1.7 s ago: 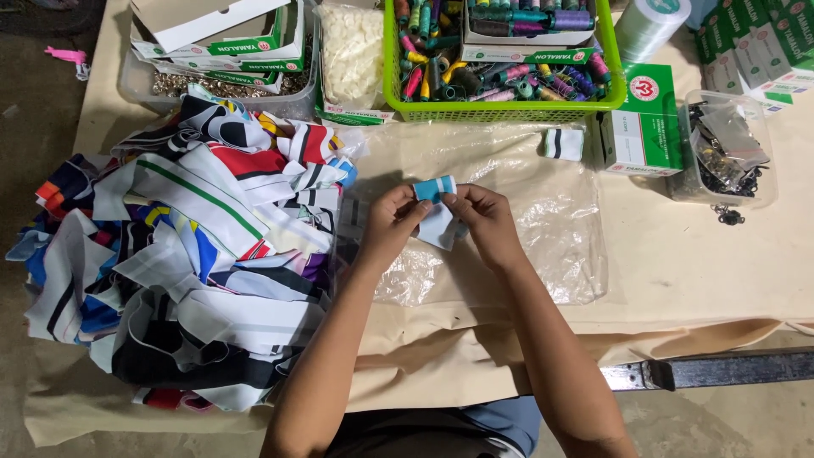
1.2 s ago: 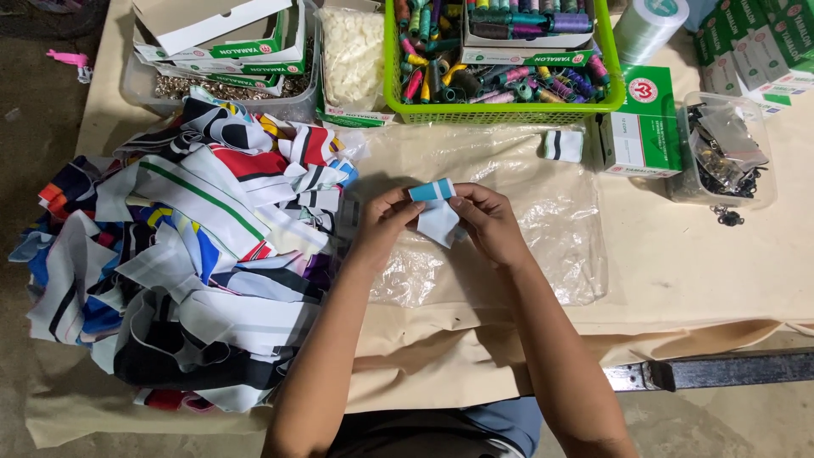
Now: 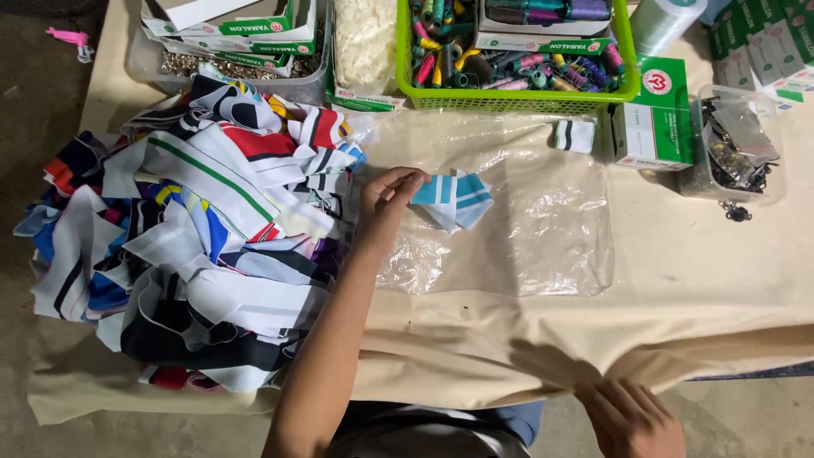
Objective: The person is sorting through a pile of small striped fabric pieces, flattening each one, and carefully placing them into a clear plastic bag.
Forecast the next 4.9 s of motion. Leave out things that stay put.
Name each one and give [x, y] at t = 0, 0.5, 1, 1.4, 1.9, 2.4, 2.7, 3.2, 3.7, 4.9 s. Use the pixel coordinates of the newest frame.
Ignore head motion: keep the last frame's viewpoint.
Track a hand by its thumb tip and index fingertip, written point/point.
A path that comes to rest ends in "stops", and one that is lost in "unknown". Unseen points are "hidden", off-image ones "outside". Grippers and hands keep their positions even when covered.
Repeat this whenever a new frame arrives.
light blue and teal striped fabric strip: [453, 198] [459, 201] [441, 205] [447, 196] [442, 195] [444, 202] [447, 193] [449, 198] [448, 194] [382, 207]
left hand: [419, 175]/[425, 174] [435, 189]/[435, 182] [442, 189]/[441, 179] [443, 183]/[439, 176] [435, 183]/[440, 181] [434, 180]/[437, 190] [446, 187]/[442, 193] [437, 193]/[445, 186] [442, 190]/[446, 184] [305, 158]/[301, 156]
right hand: [585, 395]/[577, 389] [548, 399]/[542, 380] [441, 186]/[444, 205] [459, 189]/[460, 200] [449, 196]/[448, 198] [445, 202]/[447, 207] [453, 193]/[452, 195] [463, 194]/[456, 189] [454, 198]/[456, 183] [444, 245]/[450, 256]

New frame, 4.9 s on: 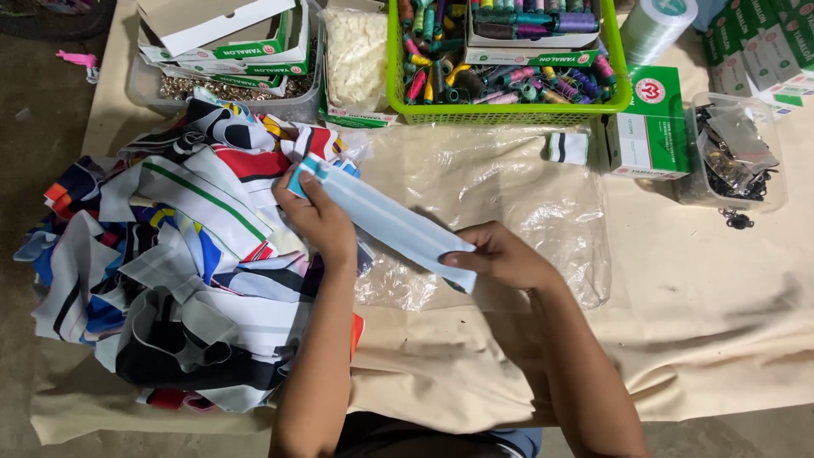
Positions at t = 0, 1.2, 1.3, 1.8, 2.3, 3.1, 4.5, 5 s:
light blue and teal striped fabric strip: [382, 223] [437, 244] [438, 245] [438, 245] [438, 241] [436, 242] [457, 214] [513, 216]
left hand: [303, 176]/[300, 174] [434, 203]/[435, 206] [432, 201]/[434, 205] [433, 199]/[434, 204] [450, 206]/[446, 206] [424, 199]/[436, 206] [458, 220]/[452, 214] [459, 231]/[463, 218]
right hand: [444, 259]/[451, 270] [442, 218]/[444, 227] [443, 218]/[445, 230] [447, 214]/[447, 226] [455, 205]/[449, 209] [467, 216]/[455, 210] [470, 201]/[476, 196] [593, 168]/[600, 173]

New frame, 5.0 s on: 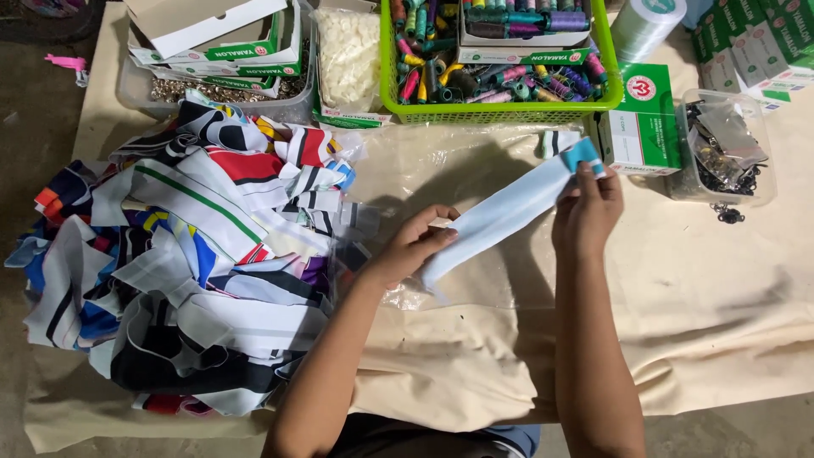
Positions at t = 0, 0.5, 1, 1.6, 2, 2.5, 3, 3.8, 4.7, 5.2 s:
light blue and teal striped fabric strip: [506, 214] [473, 230] [445, 232] [442, 220] [446, 218] [448, 231] [446, 224] [448, 219] [399, 232] [391, 226]
left hand: [452, 229]/[457, 216] [402, 194]/[385, 183] [447, 213]/[442, 211] [439, 206]/[436, 216] [443, 209]/[443, 209] [429, 203]/[447, 201] [440, 208]/[440, 212] [436, 208]/[443, 212] [361, 179]/[367, 178] [305, 178]/[306, 173]
right hand: [584, 165]/[591, 169] [545, 168]/[555, 170] [452, 220]/[453, 212] [450, 213]/[450, 209] [452, 205]/[449, 202] [474, 203]/[454, 203] [453, 219]/[455, 201] [459, 206]/[448, 195] [396, 272]/[404, 287] [450, 249]/[455, 252]

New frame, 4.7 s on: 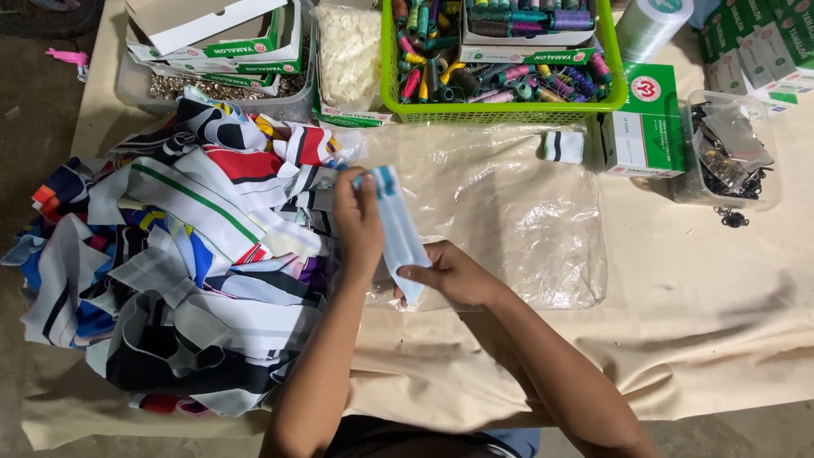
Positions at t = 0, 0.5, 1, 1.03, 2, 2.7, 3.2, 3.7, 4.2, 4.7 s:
light blue and teal striped fabric strip: [398, 232] [390, 226] [450, 230] [450, 230] [456, 211] [446, 217] stops
left hand: [360, 178]/[367, 176] [304, 176]/[305, 171] [444, 214]/[444, 208] [449, 216]/[446, 204] [444, 219]/[436, 182] [447, 209]/[443, 208] [428, 213]/[434, 203] [434, 204]/[443, 193] [431, 208]/[439, 207] [430, 207]/[433, 208]
right hand: [394, 272]/[403, 288] [450, 250]/[455, 252] [450, 217]/[443, 215] [453, 214]/[446, 211] [469, 196]/[468, 203] [459, 209]/[453, 205] [461, 214]/[457, 204] [457, 215]/[455, 204] [448, 216]/[441, 185] [441, 217]/[444, 218]

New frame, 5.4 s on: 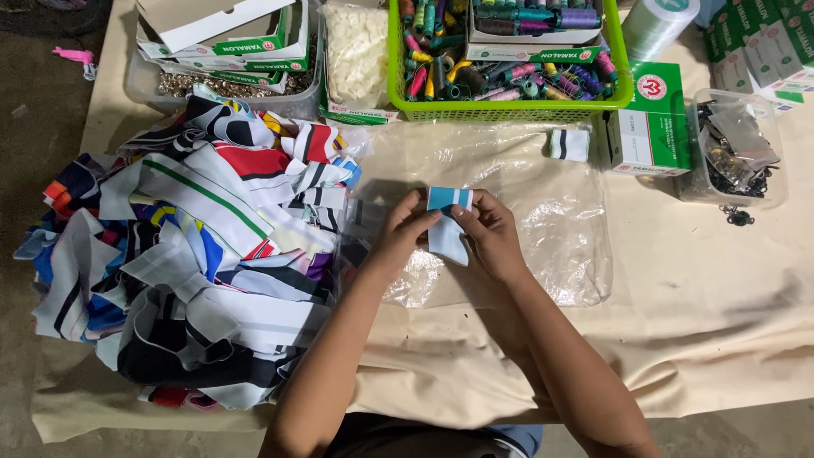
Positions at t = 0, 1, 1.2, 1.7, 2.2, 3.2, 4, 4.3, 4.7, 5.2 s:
light blue and teal striped fabric strip: [448, 219] [447, 220] [445, 212] [451, 217] [384, 225] [442, 224] [443, 233] [442, 235] [447, 216] [440, 213]
left hand: [438, 210]/[440, 199] [441, 210]/[446, 207] [436, 208]/[441, 205] [441, 210]/[440, 208] [334, 183]/[333, 180] [435, 205]/[434, 204] [432, 210]/[441, 205] [432, 216]/[451, 212] [441, 208]/[446, 211] [431, 208]/[437, 204]
right hand: [455, 208]/[456, 206] [460, 217]/[460, 192] [458, 220]/[455, 179] [457, 211]/[450, 211] [409, 254]/[412, 262] [449, 220]/[444, 220] [467, 224]/[455, 212] [464, 220]/[451, 211] [454, 219]/[458, 198] [451, 224]/[451, 182]

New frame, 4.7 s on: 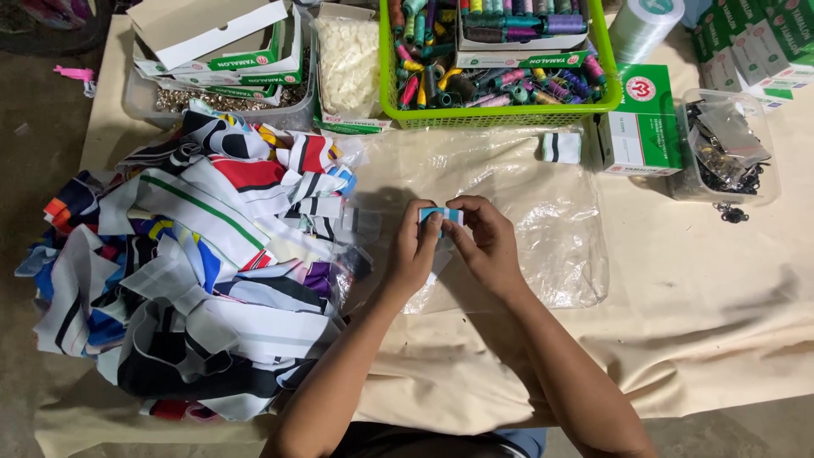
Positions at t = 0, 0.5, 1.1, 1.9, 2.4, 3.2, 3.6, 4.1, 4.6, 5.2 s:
light blue and teal striped fabric strip: [440, 220] [433, 218] [355, 229] [445, 219] [440, 224] [437, 222] [443, 218] [438, 217] [439, 218] [441, 227]
left hand: [434, 213]/[439, 215] [424, 213]/[430, 209] [305, 192]/[300, 187] [443, 213]/[440, 204] [432, 212]/[433, 210] [432, 211]/[437, 210] [443, 212]/[438, 212] [437, 210]/[440, 207] [436, 210]/[437, 202] [419, 216]/[439, 205]
right hand: [447, 224]/[450, 203] [443, 228]/[443, 187] [392, 277]/[401, 294] [453, 207]/[449, 210] [460, 212]/[452, 204] [448, 221]/[443, 207] [457, 211]/[449, 213] [443, 215]/[446, 185] [453, 212]/[444, 205] [462, 215]/[454, 202]

